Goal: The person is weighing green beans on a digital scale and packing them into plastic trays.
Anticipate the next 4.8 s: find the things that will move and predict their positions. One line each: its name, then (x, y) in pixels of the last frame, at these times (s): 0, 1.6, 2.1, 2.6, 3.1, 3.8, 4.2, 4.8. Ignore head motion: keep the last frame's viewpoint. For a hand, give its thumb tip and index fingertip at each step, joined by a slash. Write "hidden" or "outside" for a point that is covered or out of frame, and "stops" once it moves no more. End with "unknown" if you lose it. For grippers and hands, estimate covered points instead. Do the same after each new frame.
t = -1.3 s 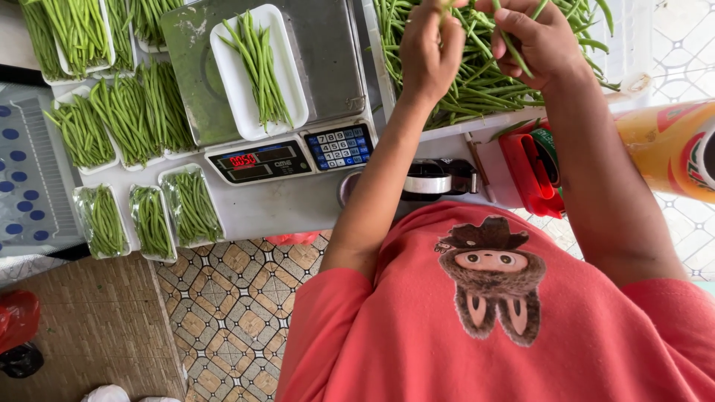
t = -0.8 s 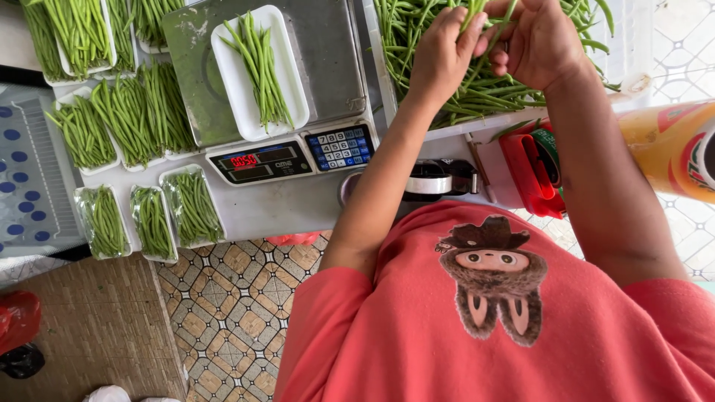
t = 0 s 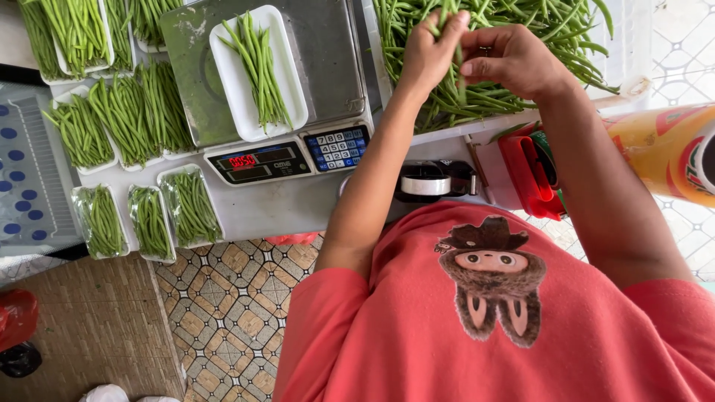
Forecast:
bunch of green beans: (450, 42) (424, 30) (424, 31) (403, 25) (411, 28) (406, 25) (407, 25) (413, 25)
left hand: (463, 16)/(466, 32) outside (446, 4)/(449, 18) outside outside/(434, 3) outside/(421, 8) outside/(423, 7) outside

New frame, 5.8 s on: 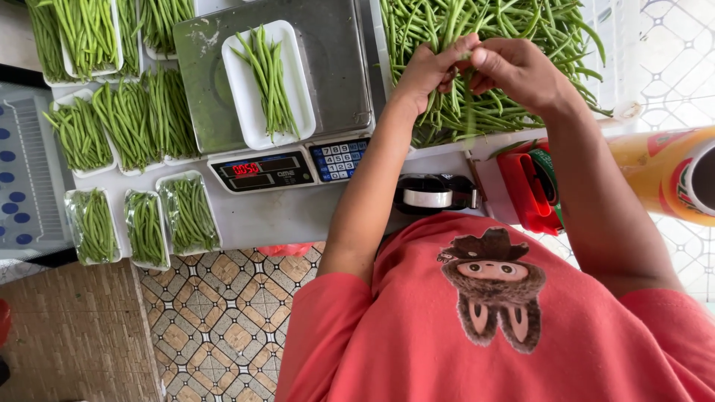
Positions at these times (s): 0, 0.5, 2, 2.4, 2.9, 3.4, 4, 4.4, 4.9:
left hand: (472, 39)/(464, 56) (464, 36)/(464, 43) (450, 26)/(456, 39) (475, 46)/(484, 43) (464, 32)/(465, 51) (462, 29)/(464, 45) (467, 38)/(468, 34) (460, 31)/(461, 31) (470, 40)/(469, 46)
right hand: (470, 62)/(463, 72) (469, 38)/(458, 36) (485, 95)/(498, 99) (507, 67)/(502, 65) (513, 64)/(507, 72) (521, 60)/(516, 61) (489, 99)/(495, 100) (506, 72)/(499, 74) (486, 67)/(479, 74)

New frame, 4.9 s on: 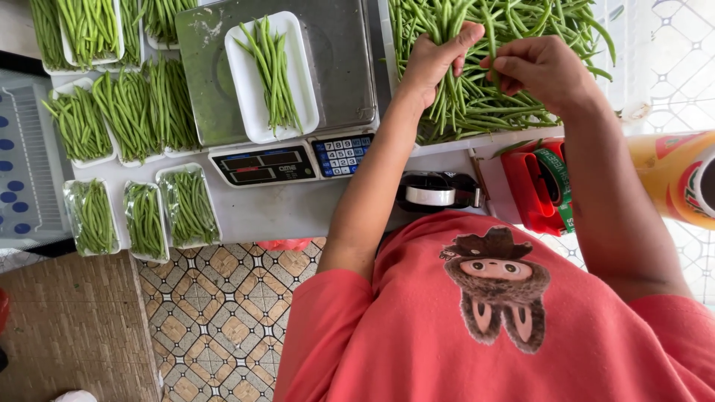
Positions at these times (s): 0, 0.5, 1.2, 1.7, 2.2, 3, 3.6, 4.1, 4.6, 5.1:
bunch of green beans: (447, 58) (448, 61) (449, 63) (432, 57) (433, 53) (425, 49) (425, 47) (413, 44) (431, 52) (430, 49)
left hand: (478, 35)/(476, 42) (482, 41)/(468, 57) (483, 42)/(457, 74) (455, 22)/(457, 13) (464, 31)/(441, 7) (447, 23)/(436, 41) (441, 17)/(430, 40) (422, 14)/(416, 11) (452, 20)/(461, 22) (449, 16)/(454, 19)
right hand: (493, 64)/(486, 71) (491, 69)/(484, 73) (482, 131)/(502, 117) (528, 94)/(528, 88) unknown

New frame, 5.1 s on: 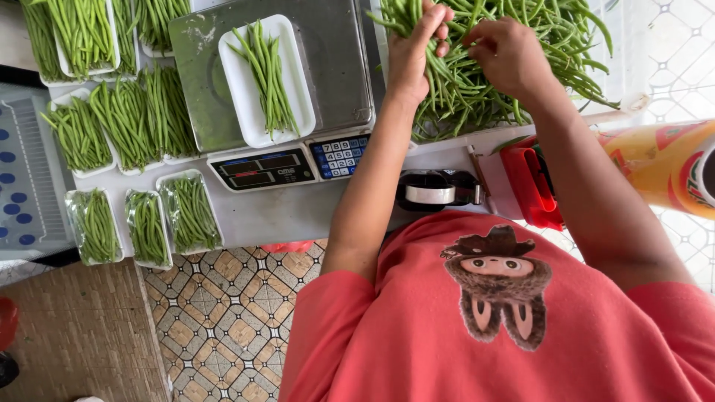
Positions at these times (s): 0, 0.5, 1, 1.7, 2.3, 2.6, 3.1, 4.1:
bunch of green beans: (423, 47) (420, 49) (435, 52) (434, 51) (430, 52) (439, 56) (420, 50) (410, 47)
left hand: (442, 12)/(447, 16) (430, 9)/(430, 21) (477, 36)/(461, 50) (464, 25)/(450, 41) (448, 17)/(451, 41) (459, 21)/(474, 13) (425, 13)/outside (410, 9)/(414, 22)
right hand: (474, 45)/(462, 42) (495, 44)/(486, 30) (489, 27)/(478, 22) (483, 51)/(498, 46) outside (482, 37)/(477, 34) (502, 66)/(492, 65) (468, 45)/(459, 37)

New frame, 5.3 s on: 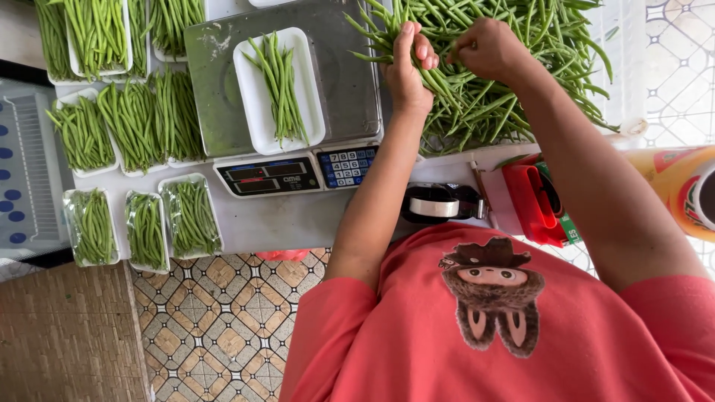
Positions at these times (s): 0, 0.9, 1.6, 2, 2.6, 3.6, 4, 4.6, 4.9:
bunch of green beans: (416, 58) (428, 61) (440, 67) (454, 71) (452, 70) (442, 69) (455, 71) (445, 65) (439, 64)
left hand: (408, 27)/(418, 31) (438, 26)/(440, 18) (462, 32)/(462, 48) (485, 55)/(483, 60) (476, 44)/(484, 42) (451, 29)/(452, 31) (481, 51)/(482, 42) (470, 39)/(470, 45) (463, 36)/(465, 43)
right hand: (465, 45)/(448, 56) (471, 50)/(457, 59) (500, 65)/(493, 63) (490, 61)/(483, 63) (483, 68)/(486, 71) (590, 62)/(588, 60) (505, 67)/(500, 76) (518, 111)/(488, 99) (517, 100)/(512, 89)

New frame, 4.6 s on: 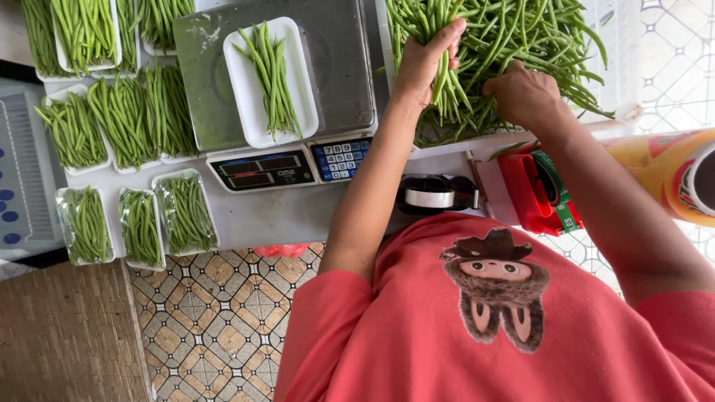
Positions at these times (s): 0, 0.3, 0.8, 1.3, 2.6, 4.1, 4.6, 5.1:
bunch of green beans: (438, 56) (432, 55) (451, 67) (448, 62) (453, 64) (498, 68) (471, 80) (454, 93)
left hand: (463, 28)/(463, 36) (456, 25)/(459, 33) (486, 57)/(482, 63) (472, 49)/(473, 39) (476, 48)/(480, 27) (409, 93)/(456, 79) (442, 104)/(441, 92) (443, 89)/(448, 68)
right hand: (513, 102)/(483, 91) (512, 91)/(507, 81) (502, 62)/(489, 53) (509, 61)/(485, 45) (504, 54)/(495, 25) (474, 84)/(468, 46) (445, 114)/(448, 105) (425, 129)/(432, 117)

